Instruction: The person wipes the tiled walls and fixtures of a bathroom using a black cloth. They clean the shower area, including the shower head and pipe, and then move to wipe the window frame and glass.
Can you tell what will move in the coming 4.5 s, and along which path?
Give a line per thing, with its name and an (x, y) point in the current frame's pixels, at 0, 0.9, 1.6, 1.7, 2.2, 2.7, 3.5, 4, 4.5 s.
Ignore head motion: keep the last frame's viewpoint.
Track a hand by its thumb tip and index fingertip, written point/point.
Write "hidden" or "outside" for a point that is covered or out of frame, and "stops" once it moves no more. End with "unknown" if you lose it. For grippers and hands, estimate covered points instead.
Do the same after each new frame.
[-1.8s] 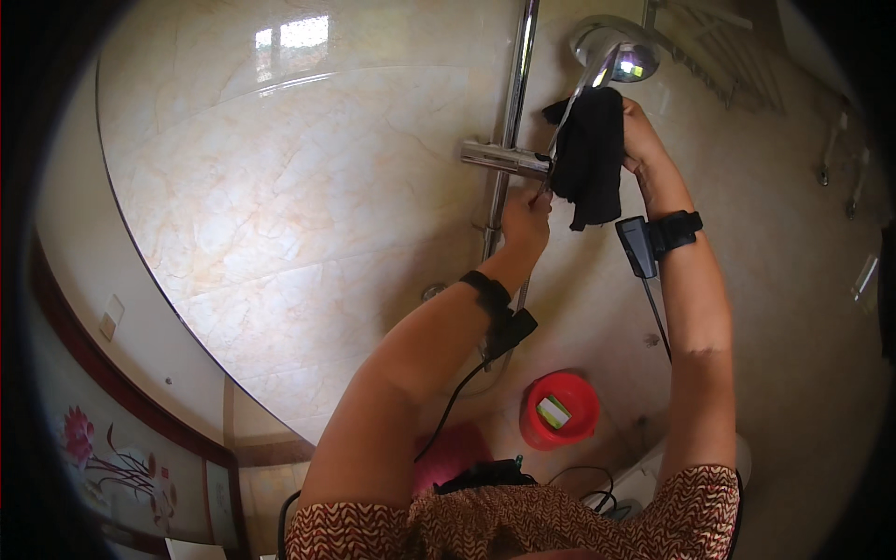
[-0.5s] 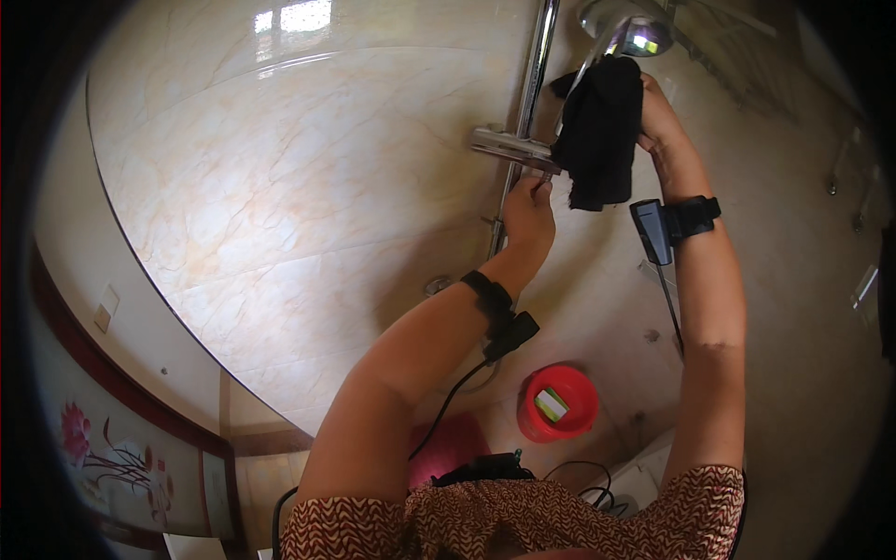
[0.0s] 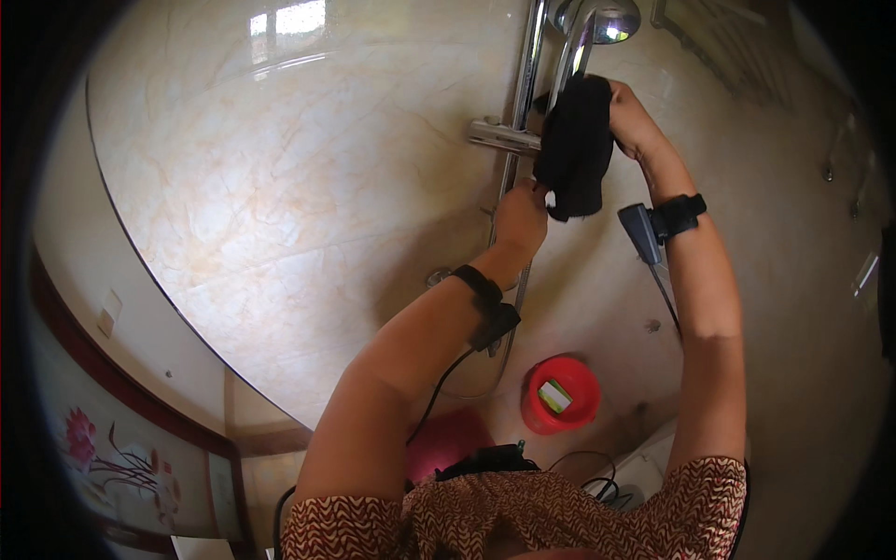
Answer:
black cloth: (575, 143) (556, 174) (598, 386) (605, 373) (635, 206) (602, 107) (705, 137) (613, 81) (726, 112)
left hand: (539, 191)/(538, 192) (481, 292)/(464, 259) (482, 301)/(474, 259) (484, 302)/(476, 259) (470, 224)/(460, 194) (402, 150)/(381, 120) (410, 158)/(379, 124) (410, 163)/(388, 129) (417, 160)/(397, 126)
right hand: (579, 93)/(569, 89) (547, 183)/(566, 143) (601, 367)/(599, 364) (613, 352)/(608, 351) (645, 187)/(653, 176) (582, 132)/(589, 122) (698, 121)/(710, 123) (583, 111)/(586, 85) (738, 99)/(749, 96)

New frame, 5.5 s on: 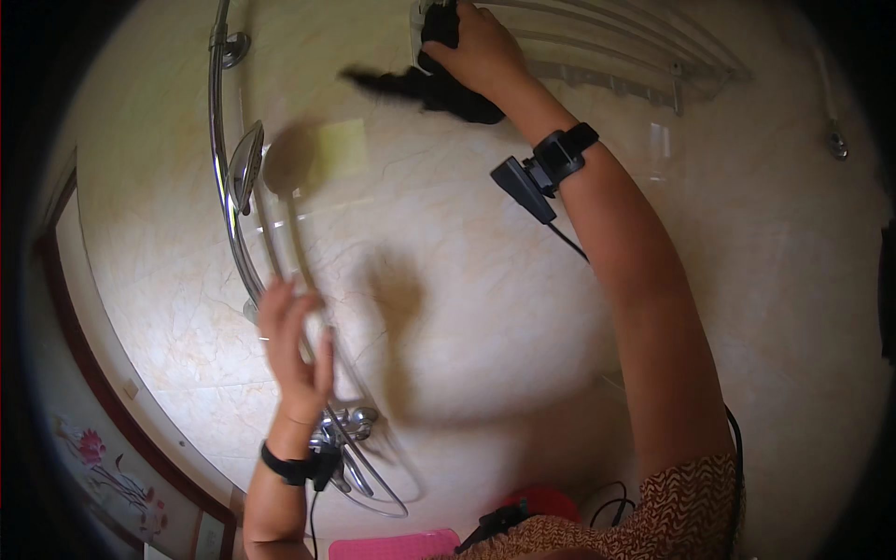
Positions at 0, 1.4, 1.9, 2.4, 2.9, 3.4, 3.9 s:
black cloth: (440, 73) (638, 120) (540, 54) (642, 82) (639, 128) (587, 126) (580, 117)
left hand: (323, 329)/(311, 295) (407, 274)/(389, 242) (415, 276)/(400, 243) unknown
right hand: (436, 45)/(457, 7) (641, 94)/(654, 88) outside (613, 49)/(615, 30) (627, 115)/(642, 106) (579, 104)/(603, 69) (565, 92)/(571, 64)

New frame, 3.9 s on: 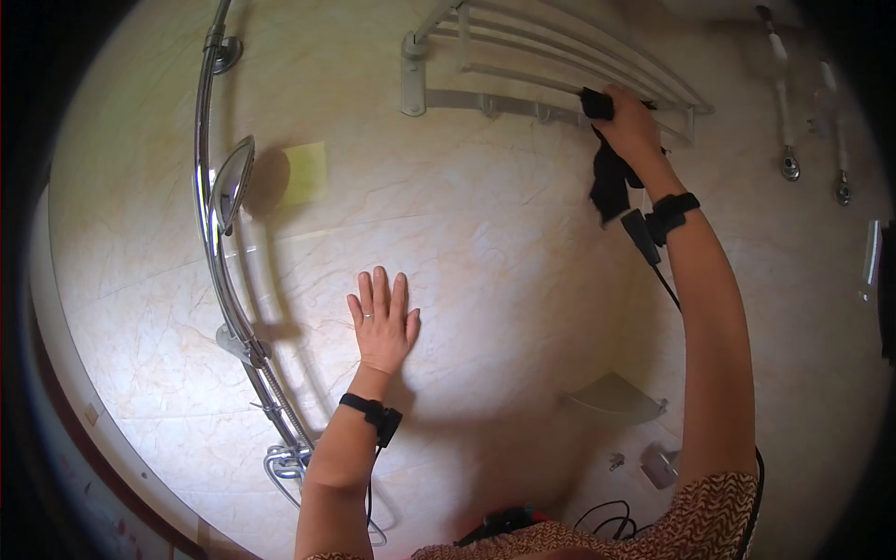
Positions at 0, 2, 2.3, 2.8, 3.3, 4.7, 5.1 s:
black cloth: (612, 147) (477, 163) (604, 192) (560, 117) (497, 121) (451, 193) (473, 193)
left hand: (413, 313)/(399, 276) (402, 318)/(390, 283) (393, 320)/(379, 286) (401, 320)/(388, 283) (405, 318)/(393, 283) (417, 322)/(410, 288) (421, 320)/(415, 287)
right hand: (598, 118)/(605, 87) (470, 186)/(468, 148) (595, 172)/(608, 160) (541, 110)/(564, 90) (486, 117)/(499, 87) (419, 105)/(444, 71) (467, 173)/(475, 129)

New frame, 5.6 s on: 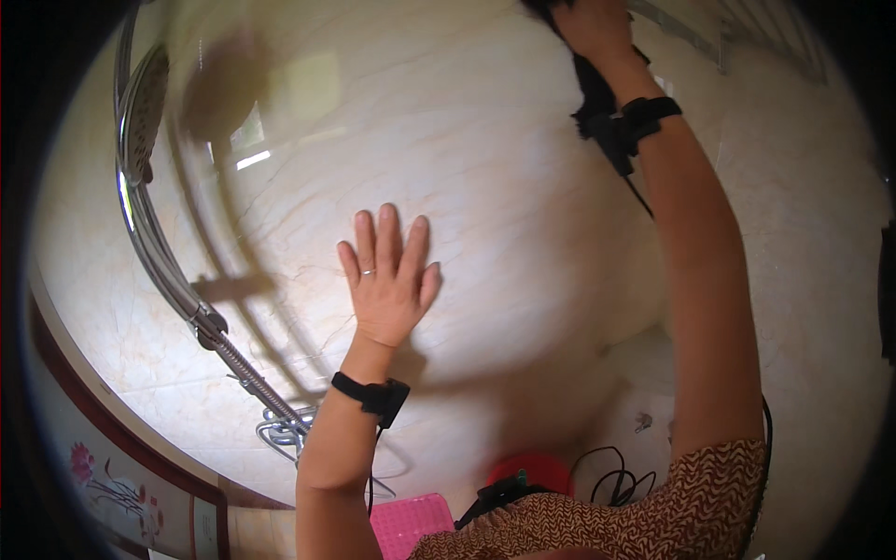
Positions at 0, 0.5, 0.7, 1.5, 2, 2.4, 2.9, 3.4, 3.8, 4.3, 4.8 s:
black cloth: (581, 49) (623, 59) (629, 28) (670, 70) (666, 79) (703, 81) (692, 116) (688, 133) (533, 85) (321, 190) (355, 336)
left hand: (431, 264)/(419, 219) (423, 262)/(412, 217) (430, 265)/(417, 222) (423, 262)/(408, 219) (414, 267)/(397, 222) (425, 261)/(410, 216) (412, 269)/(395, 225) (417, 267)/(402, 220) (433, 266)/(418, 222) (452, 436)/(451, 404) (431, 483)/(428, 462)
right hand: outside (614, 46)/(629, 11) (645, 5)/outside (668, 52)/(681, 25) (662, 67)/(668, 35) (706, 54)/(723, 43) (704, 59)/(714, 54) (689, 101)/(706, 91) (497, 84)/(520, 24) (272, 209)/(237, 161) (328, 368)/(312, 363)

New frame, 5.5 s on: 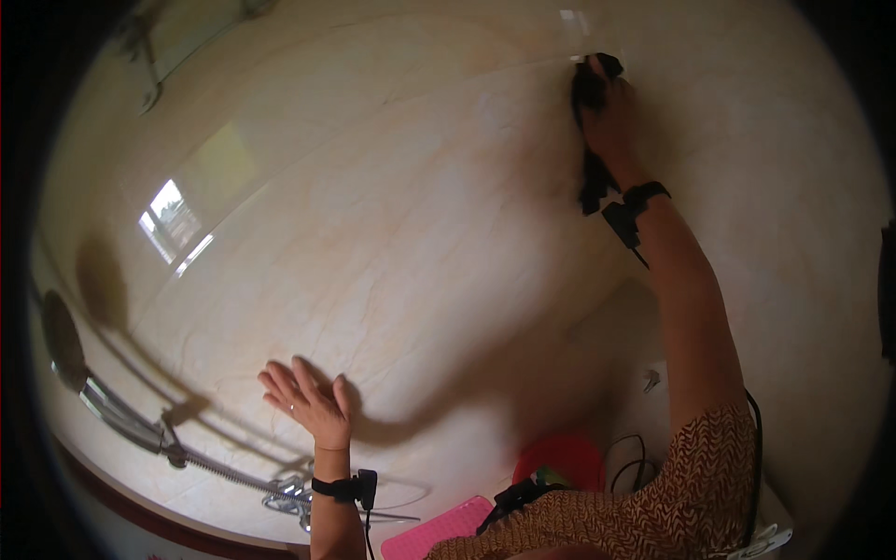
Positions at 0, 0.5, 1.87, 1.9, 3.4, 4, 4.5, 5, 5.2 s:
black cloth: (592, 115) (618, 161) (414, 327) (435, 313) (391, 413) (453, 374) (601, 283) (534, 321) (436, 400)
left hand: (336, 378)/(293, 359) (340, 380)/(298, 361) (375, 457)/(356, 432) (370, 447)/(349, 422) (421, 479)/(408, 456) (373, 444)/(356, 417) (370, 385)/(330, 363) (402, 389)/(373, 359) (423, 486)/(405, 461)
right hand: (581, 96)/(588, 58) (613, 118)/(623, 122) (422, 328)/(392, 311) (442, 313)/(415, 292) (380, 432)/(360, 424) (455, 377)/(426, 373) (606, 270)/(622, 255) (524, 294)/(541, 280) (441, 404)/(409, 382)

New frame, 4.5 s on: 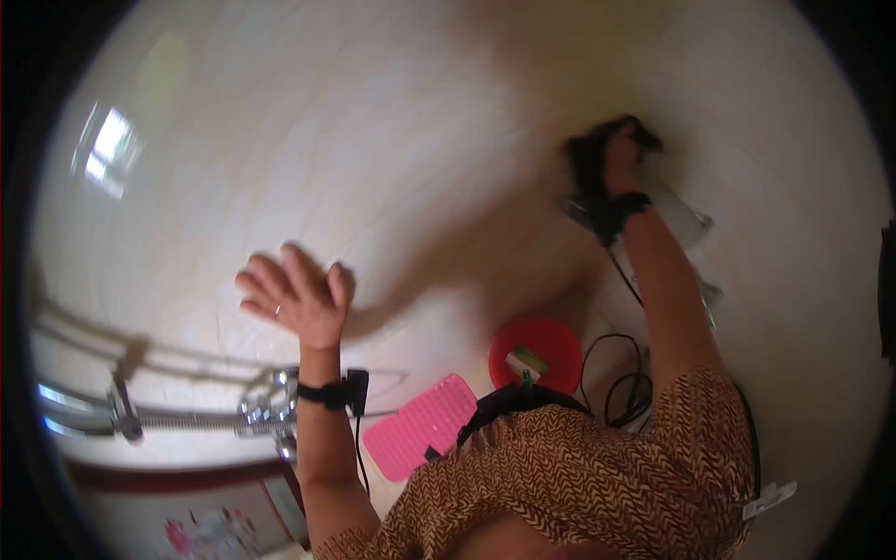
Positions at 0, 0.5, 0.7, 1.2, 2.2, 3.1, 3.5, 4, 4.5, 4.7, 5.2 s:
black cloth: (605, 157) (535, 185) (421, 277) (302, 377) (651, 207) (645, 203) (659, 191) (613, 208) (686, 224) (652, 230) (604, 207)
left hand: (339, 265)/(286, 245) (378, 266)/(341, 231) (407, 382)/(386, 355) (375, 477)/(365, 467) (407, 350)/(401, 328) (361, 207)/(322, 172) (375, 205)/(344, 167) (363, 209)/(334, 172) (368, 207)/(335, 169) (363, 213)/(328, 175) (366, 208)/(335, 170)
right hand: (613, 144)/(631, 133) (528, 153)/(547, 140) (425, 281)/(387, 256) (312, 382)/(297, 381) (642, 207)/(654, 177) (645, 196)/(654, 186) (657, 183)/(667, 161) (592, 223)/(596, 190) (695, 239)/(688, 208) (650, 245)/(643, 209) (591, 216)/(595, 189)

